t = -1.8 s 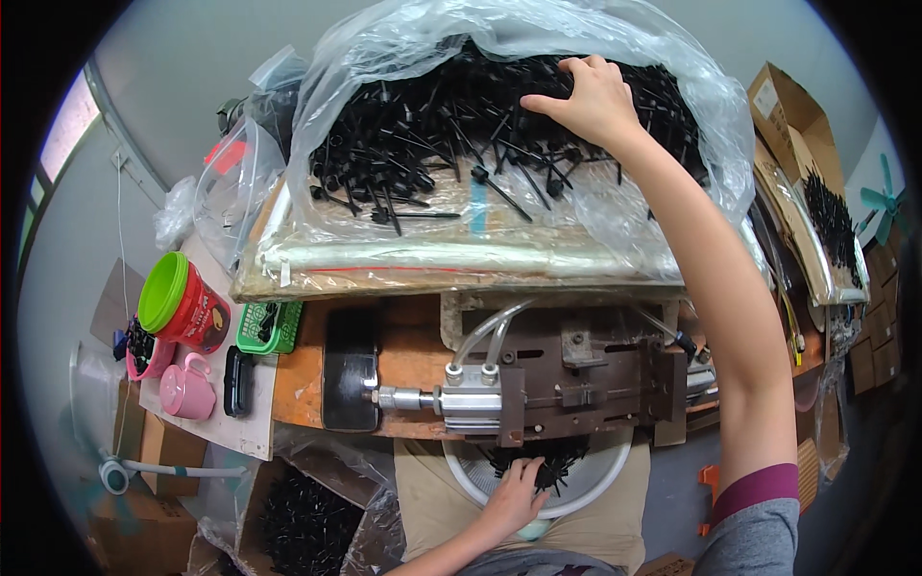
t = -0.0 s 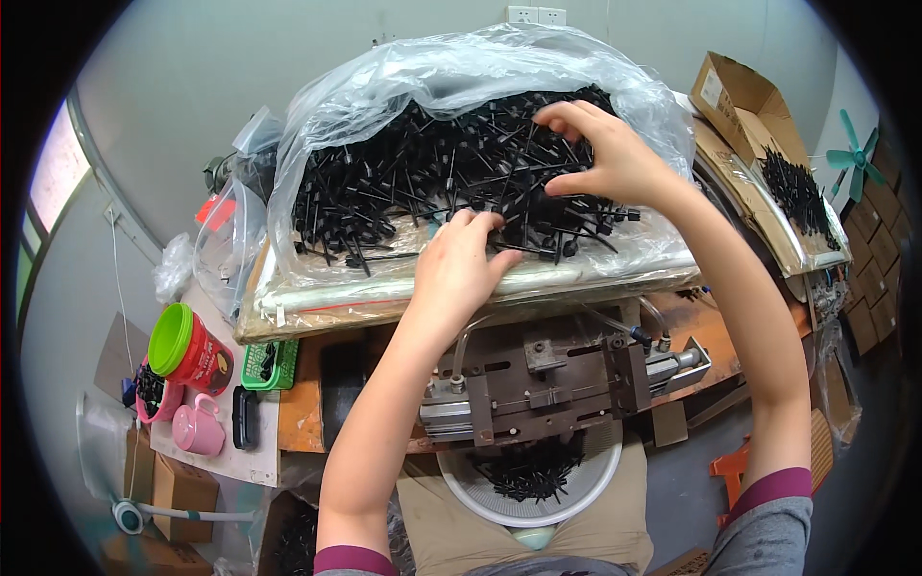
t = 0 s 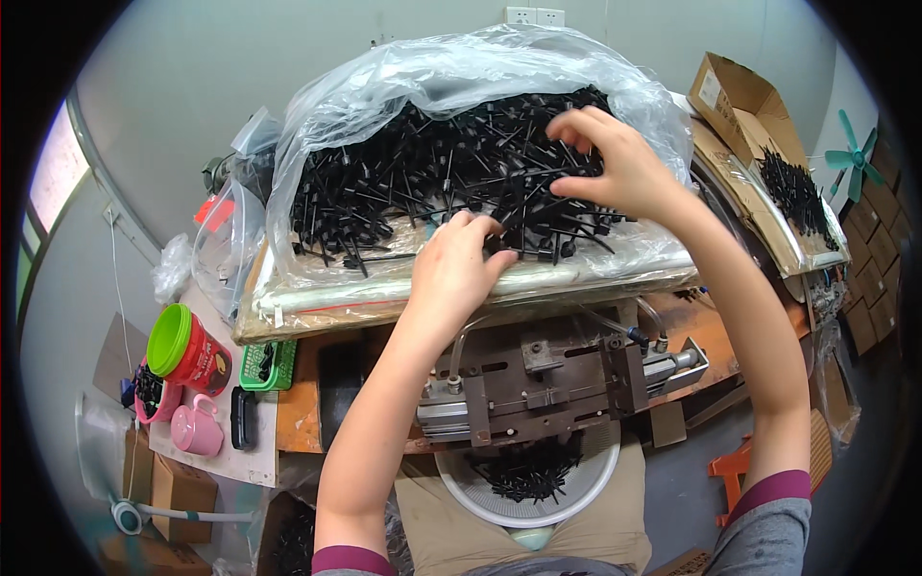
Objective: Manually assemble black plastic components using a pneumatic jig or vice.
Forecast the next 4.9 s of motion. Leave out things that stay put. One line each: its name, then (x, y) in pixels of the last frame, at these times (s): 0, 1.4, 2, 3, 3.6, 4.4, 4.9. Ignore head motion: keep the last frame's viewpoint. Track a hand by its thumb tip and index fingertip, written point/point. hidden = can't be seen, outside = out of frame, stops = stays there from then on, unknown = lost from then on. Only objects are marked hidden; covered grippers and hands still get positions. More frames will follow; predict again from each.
black plastic stem with cap: hidden hidden (513, 359) (525, 401) (549, 386) hidden hidden
black plastic stem with cap: hidden (647, 197) (626, 310) (551, 396) hidden hidden hidden
bunch of black plastic stems: hidden hidden hidden hidden (586, 172) (580, 328) (608, 371)
left hand: (509, 255)/(498, 230) (528, 225)/(519, 198) (511, 404)/(517, 360) (534, 466)/(534, 444) (552, 452)/(554, 435) (567, 384)/(538, 315) (538, 428)/(545, 396)
right hand: (564, 195)/(557, 144) (640, 199)/(647, 191) (630, 350)/(627, 327) (579, 369)/(580, 346) (581, 191)/(582, 176) (595, 296)/(579, 304) (618, 393)/(621, 383)

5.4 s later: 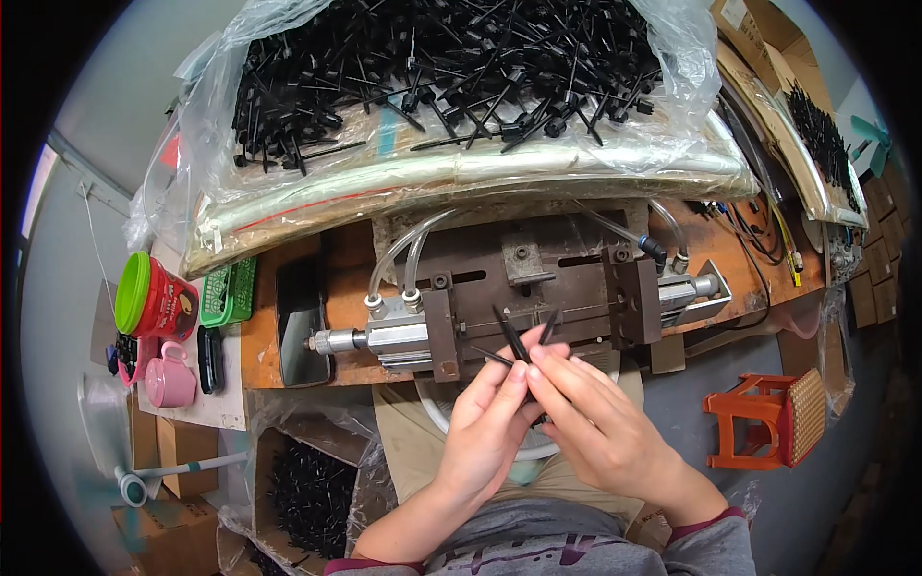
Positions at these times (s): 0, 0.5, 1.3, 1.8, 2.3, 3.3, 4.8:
bunch of black plastic stems: (519, 348) (488, 407) (513, 387) (485, 399) (450, 394) (472, 368) (537, 345)
black plastic stem with cap: hidden hidden (530, 338) (534, 309) (535, 323) hidden hidden
left hand: (520, 364)/(538, 330) (479, 401)/(503, 383) (503, 399)/(527, 367) (495, 404)/(513, 412) (454, 393)/(480, 396) (480, 424)/(476, 369) (542, 385)/(517, 323)
right hand: (543, 427)/(540, 380) (548, 397)/(556, 376) (535, 469)/(525, 440) (555, 395)/(555, 376) (542, 433)/(528, 404) (551, 388)/(556, 361) (579, 288)/(581, 264)

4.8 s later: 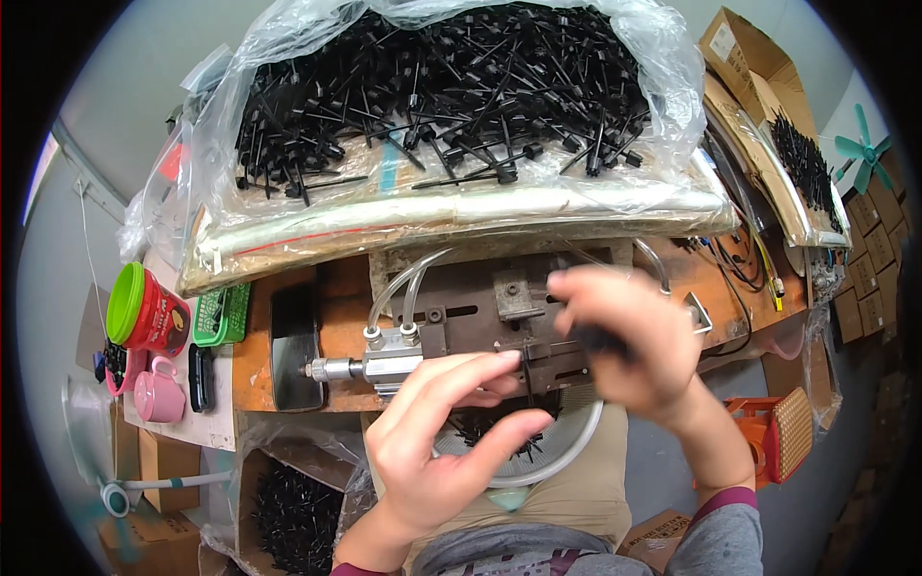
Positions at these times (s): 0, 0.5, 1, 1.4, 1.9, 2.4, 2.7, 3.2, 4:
bunch of black plastic stems: (594, 337) (643, 358) (624, 373) (613, 374) (657, 354) (624, 399) (581, 416) (632, 377) (636, 353)
black plastic stem with cap: hidden (517, 352) (522, 339) (531, 368) hidden hidden hidden hidden hidden
left hand: (532, 414)/(509, 357) (525, 431)/(526, 408) (528, 418)/(530, 393) (542, 467)/(574, 442) (530, 432)/(529, 408) (538, 418)/(536, 392) (559, 451)/(553, 417) (531, 414)/(526, 395) (530, 420)/(528, 397)
right hand: (566, 325)/(569, 303) (621, 362)/(637, 345) (612, 367)/(614, 364) (587, 380)/(586, 376) (635, 356)/(640, 335) (600, 391)/(609, 371) (569, 414)/(564, 393) (627, 382)/(633, 368) (599, 394)/(596, 348)

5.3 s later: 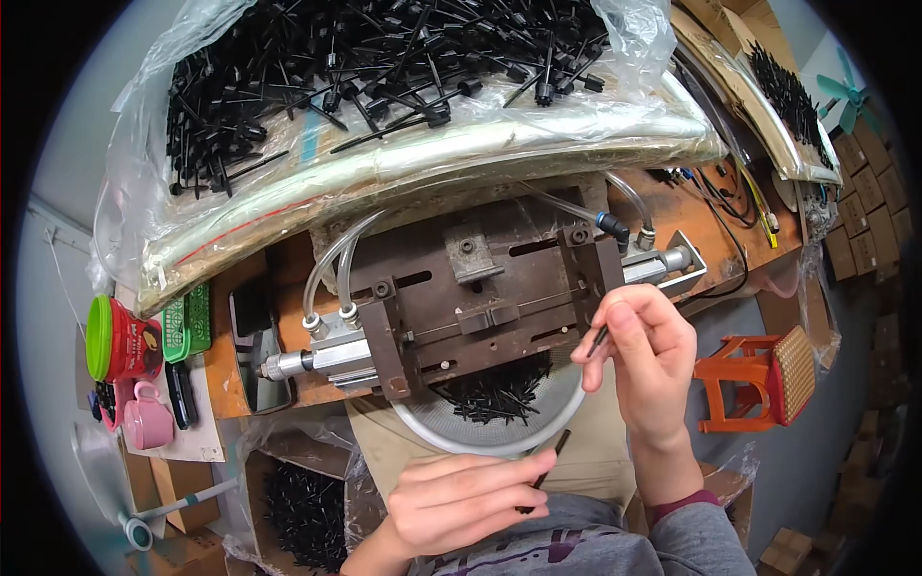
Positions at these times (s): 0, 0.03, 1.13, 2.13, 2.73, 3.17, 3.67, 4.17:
bunch of black plastic stems: (598, 341) (596, 350) (559, 407) hidden hidden hidden hidden hidden
black plastic stem with cap: (546, 468) (541, 461) (531, 462) (531, 444) (481, 324) (493, 303) (492, 301) hidden
black plastic stem with cap: hidden hidden hidden hidden (523, 84) (530, 82) (540, 189) (487, 300)
left hand: (528, 499)/(532, 476) (527, 504)/(532, 481) (531, 490)/(530, 466) (522, 473)/(526, 451) (504, 415)/(496, 390) (516, 382)/(508, 363) (515, 389)/(509, 363) (380, 89)/(389, 72)
right hand: (605, 321)/(583, 331) (614, 315)/(591, 323) (580, 364)/(557, 367) (540, 399)/(534, 383) (582, 146)/(583, 124) (546, 93)/(557, 84) (554, 257)/(553, 218) (526, 386)/(520, 375)

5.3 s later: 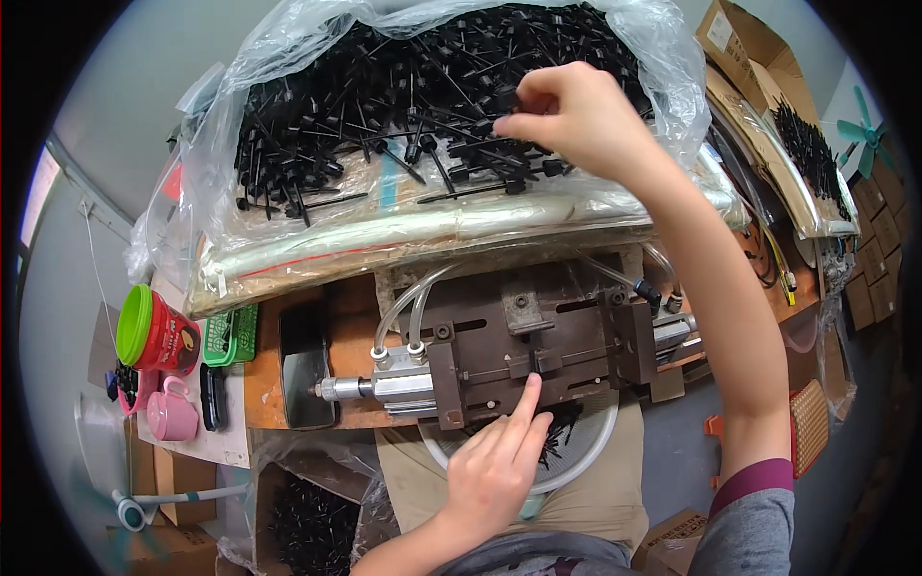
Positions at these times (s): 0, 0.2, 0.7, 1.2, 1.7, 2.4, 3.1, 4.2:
bunch of black plastic stems: (507, 104) (586, 57) (678, 252) (666, 339) (643, 418) (681, 386) (630, 351) (534, 367)
black plastic stem with cap: hidden hidden hidden (542, 393) (537, 351) hidden hidden hidden
black plastic stem with cap: hidden hidden hidden hidden hidden (537, 357) (546, 376) hidden
left hand: (541, 440)/(542, 420) (543, 425)/(545, 405) (558, 428)/(506, 331) (546, 459)/(545, 432) (547, 427)/(546, 406) (545, 435)/(542, 413) (518, 269)/(511, 251) (527, 439)/(531, 410)
right hand: (499, 131)/(523, 116) (561, 77)/(567, 79) (677, 252)/(655, 234) (651, 353)/(658, 335) (633, 403)/(630, 385) (655, 387)/(648, 354) (638, 416)/(649, 380) (581, 239)/(580, 221)

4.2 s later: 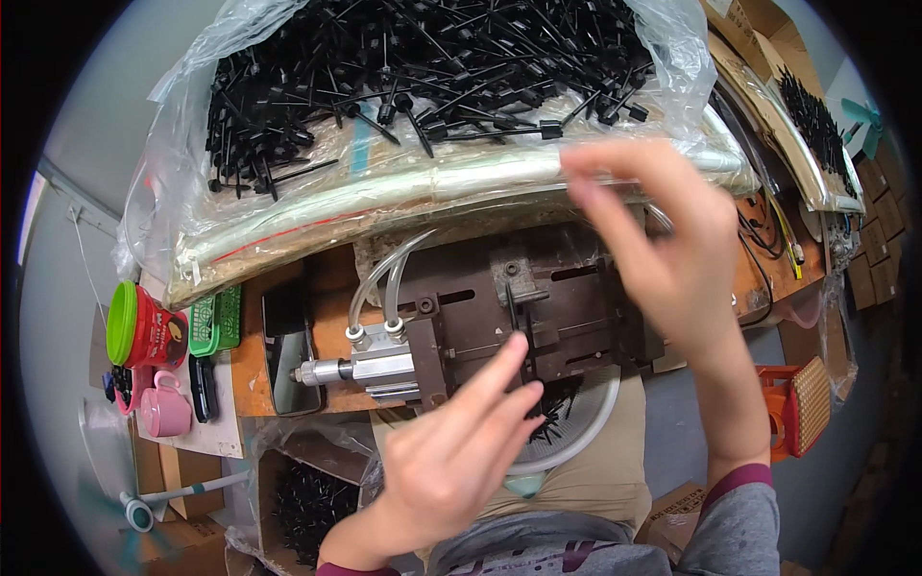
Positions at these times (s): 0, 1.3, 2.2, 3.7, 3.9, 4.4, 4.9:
bunch of black plastic stems: hidden hidden (527, 156) (709, 278) (710, 358) (637, 383) (639, 365)
black plastic stem with cap: hidden hidden hidden (545, 361) (533, 330) (535, 346) hidden
left hand: (524, 424)/(528, 394) (455, 136)/(434, 115) (495, 381)/(505, 333) (554, 439)/(551, 412) (546, 414)/(543, 393) (574, 444)/(578, 398) (546, 434)/(551, 407)
right hand: (583, 195)/(580, 174) (553, 407)/(551, 397) (485, 128)/(485, 95) (667, 270)/(666, 249) (652, 312)/(668, 286) (616, 382)/(619, 359) (625, 368)/(617, 336)

